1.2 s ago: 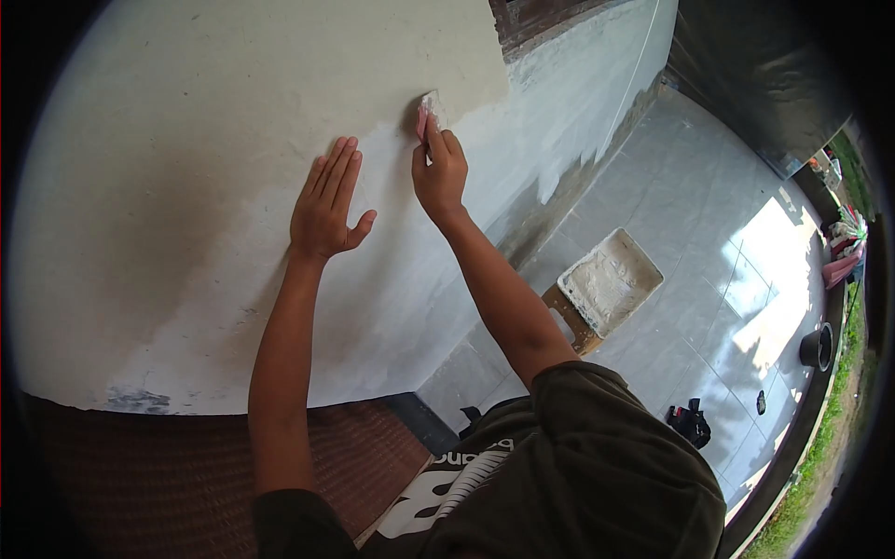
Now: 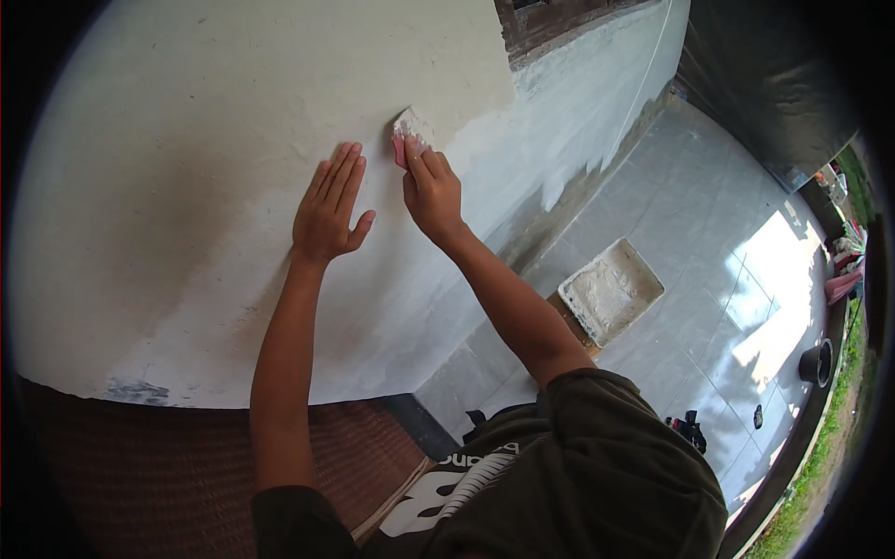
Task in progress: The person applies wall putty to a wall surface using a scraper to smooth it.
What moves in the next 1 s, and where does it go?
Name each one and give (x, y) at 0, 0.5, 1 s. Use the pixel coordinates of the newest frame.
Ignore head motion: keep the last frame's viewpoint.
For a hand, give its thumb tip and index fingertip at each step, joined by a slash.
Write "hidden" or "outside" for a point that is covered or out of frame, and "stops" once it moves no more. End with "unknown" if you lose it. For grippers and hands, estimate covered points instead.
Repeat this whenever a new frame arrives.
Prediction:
putty scraper with pink handle: (410, 134) (426, 123) (464, 181)
left hand: (370, 205)/(360, 154) (371, 204)/(361, 156) (382, 223)/(371, 176)
right hand: (413, 168)/(407, 137) (429, 160)/(425, 128) (459, 208)/(466, 173)

